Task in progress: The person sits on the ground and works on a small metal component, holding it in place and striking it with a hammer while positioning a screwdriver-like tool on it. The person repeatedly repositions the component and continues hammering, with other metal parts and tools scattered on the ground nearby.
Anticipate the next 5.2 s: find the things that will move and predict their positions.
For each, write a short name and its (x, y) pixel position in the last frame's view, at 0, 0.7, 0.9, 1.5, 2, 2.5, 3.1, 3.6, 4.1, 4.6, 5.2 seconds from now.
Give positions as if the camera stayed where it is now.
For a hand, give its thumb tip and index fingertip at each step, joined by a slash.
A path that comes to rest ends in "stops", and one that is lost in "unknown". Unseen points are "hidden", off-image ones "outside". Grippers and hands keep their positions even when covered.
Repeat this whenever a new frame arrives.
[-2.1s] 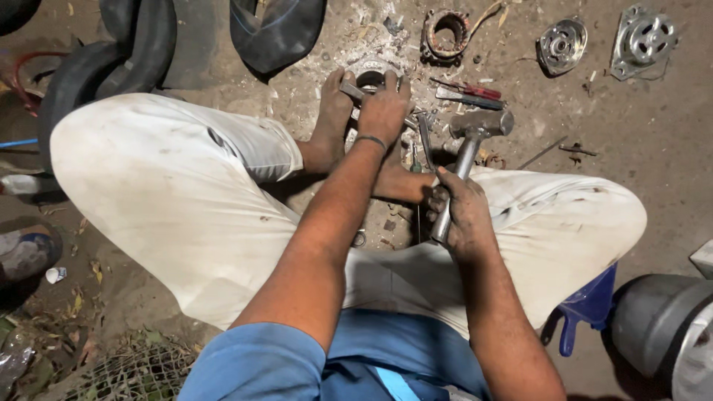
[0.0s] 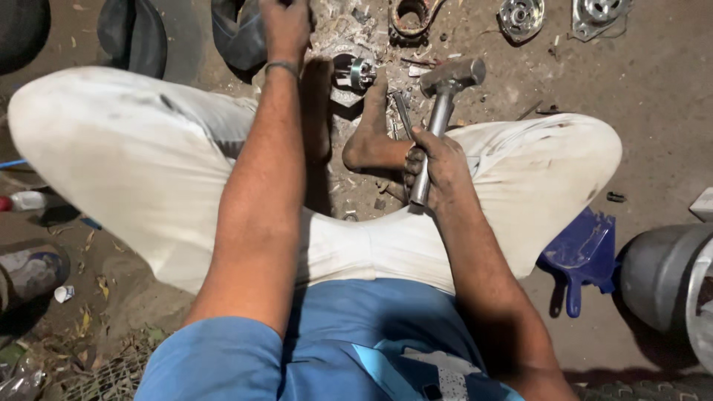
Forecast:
steel-handled hammer: (442, 108) (442, 114) (447, 113) (413, 113) (439, 118) (423, 115) (430, 119) (423, 122) (416, 120) (406, 112) (413, 119)
steel chisel: hidden (313, 34) (338, 34) (333, 82) (394, 70) (327, 85) (338, 66) (337, 69) (336, 67) (330, 55) (413, 72)
small cylindrical motor rotor: (356, 74) (356, 74) (356, 74) (360, 65) (354, 66) (356, 66) (367, 61) (367, 72) (366, 70) (363, 67) (366, 72)
right hand: (415, 130)/(422, 141) (420, 134)/(421, 143) (423, 132)/(427, 145) (397, 132)/(402, 147) (421, 133)/(425, 149) (407, 135)/(405, 146) (416, 137)/(418, 152) (410, 139)/(407, 155) (403, 137)/(408, 151) (393, 137)/(396, 155) (401, 131)/(404, 148)

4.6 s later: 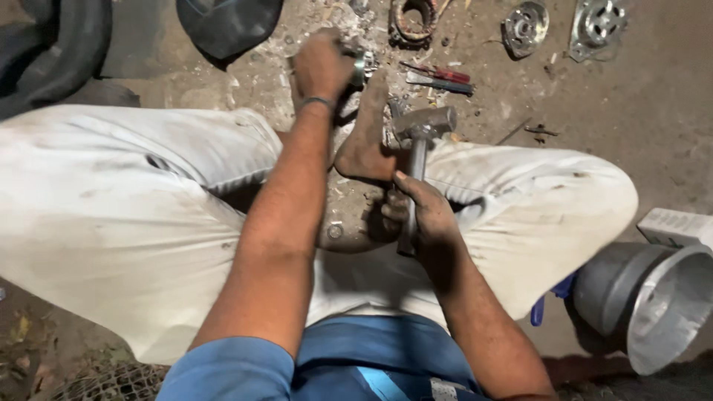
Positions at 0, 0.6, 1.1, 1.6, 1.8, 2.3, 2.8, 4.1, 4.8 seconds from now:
steel-handled hammer: (419, 151) (424, 157) (423, 162) (421, 157) (416, 158) (415, 157) (429, 140) (430, 71) (473, 96)
steel chisel: (325, 56) (416, 86) (427, 82) (374, 46) (336, 37) (341, 36) (368, 35) (372, 38) (330, 74)
left hand: (354, 53)/(346, 44) (429, 104)/(443, 91) (443, 101)/(455, 88) (400, 27)/(393, 41) (354, 15)/(353, 31) (367, 15)/(361, 29) (401, 21)/(385, 37) (392, 29)/(392, 23) (349, 86)/(363, 45)
right hand: (403, 177)/(405, 197) (411, 169)/(411, 187) (407, 171)/(405, 180) (407, 171)/(403, 189) (401, 179)/(389, 192) (402, 181)/(390, 193) (401, 178)/(399, 189) (421, 125)/(438, 118) (441, 133)/(447, 146)

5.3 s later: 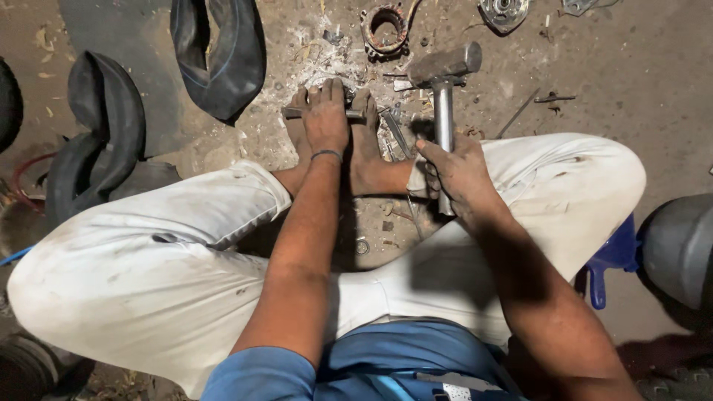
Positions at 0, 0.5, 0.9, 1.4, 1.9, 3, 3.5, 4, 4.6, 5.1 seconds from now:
steel-handled hammer: (443, 100) (431, 98) (426, 101) (424, 103) (420, 104) (417, 91) (389, 97) (412, 93) (420, 96) (421, 98)
steel chisel: (322, 114) (289, 74) (296, 89) (310, 86) (298, 88) (332, 87) (341, 86) (268, 69) (311, 107) (312, 110)
left hand: (336, 102)/(336, 76) (294, 37)/(296, 47) (303, 61)/(313, 81) (326, 66)/(329, 73) (307, 68)/(309, 75) (348, 65)/(344, 65) (358, 74)/(349, 73) (267, 35)/(279, 60) (333, 104)/(333, 84) (332, 101)/(330, 83)
right hand: (420, 143)/(420, 144) (410, 142)/(416, 149) (407, 144)/(414, 152) (406, 147)/(415, 156) (403, 147)/(412, 157) (404, 143)/(418, 142) (386, 138)/(402, 129) (400, 145)/(409, 149) (405, 139)/(410, 149) (405, 138)/(413, 151)

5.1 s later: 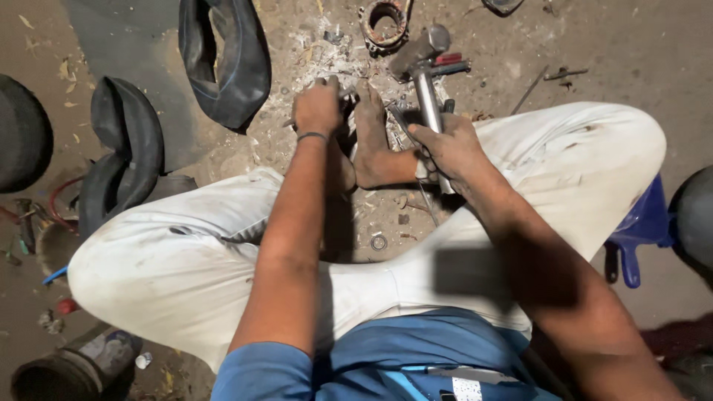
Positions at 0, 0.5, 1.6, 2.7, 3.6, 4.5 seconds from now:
steel chisel: (319, 110) (325, 86) (332, 97) (313, 66) (310, 62) (328, 56)
left hand: (338, 100)/(334, 82) (341, 106)/(331, 73) (345, 109)/(332, 82) (328, 34)/(329, 62) (323, 33)/(325, 60) (352, 33)/(346, 62)

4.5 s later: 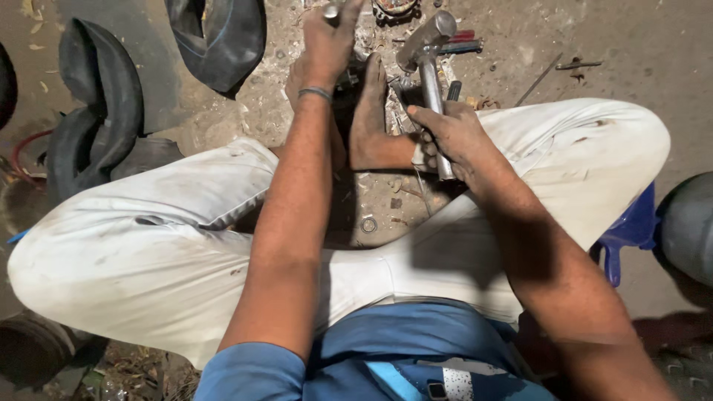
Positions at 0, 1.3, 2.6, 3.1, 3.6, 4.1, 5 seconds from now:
steel-handled hammer: (429, 74) (453, 68) (461, 38) (438, 10) outside (489, 14) (479, 18)
steel chisel: (332, 19) (402, 47) (399, 33) (394, 42) (397, 49) (401, 48) (403, 46)
left hand: outside/(351, 28) (425, 41)/(426, 30) (421, 20)/(416, 6) (415, 30)/(413, 17) (418, 30)/(418, 26) (426, 31)/(421, 30) (420, 29)/(422, 20)
right hand: (412, 108)/(423, 123) (442, 94)/(448, 107) (443, 83)/(452, 95) (425, 71)/(440, 78) (454, 56)/(470, 73) (446, 77)/(459, 99) (440, 81)/(453, 104)

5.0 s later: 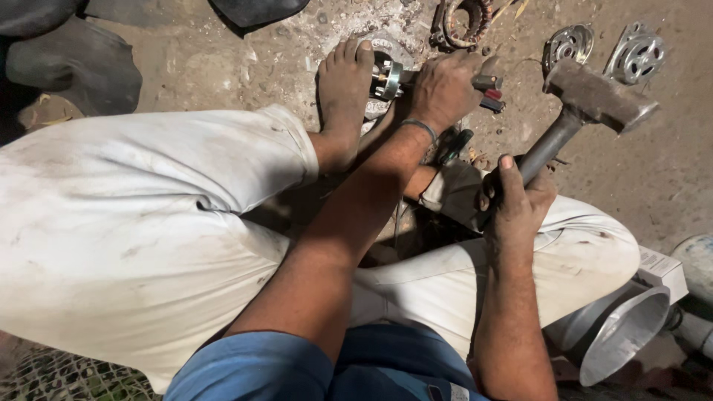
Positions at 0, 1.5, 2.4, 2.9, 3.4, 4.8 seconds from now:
steel-handled hammer: (569, 124) (561, 120) (557, 118) (531, 110) hidden (591, 164)
left hand: (474, 75)/(479, 67) (481, 76)/(479, 69) (477, 80)/(481, 67) (474, 77)/(475, 73) (477, 72)/(471, 72) (487, 75)/(475, 81)
right hand: (507, 156)/(502, 179) (504, 156)/(503, 172) (500, 156)/(496, 170) (488, 149)/(489, 164) outside (525, 182)/(523, 196)

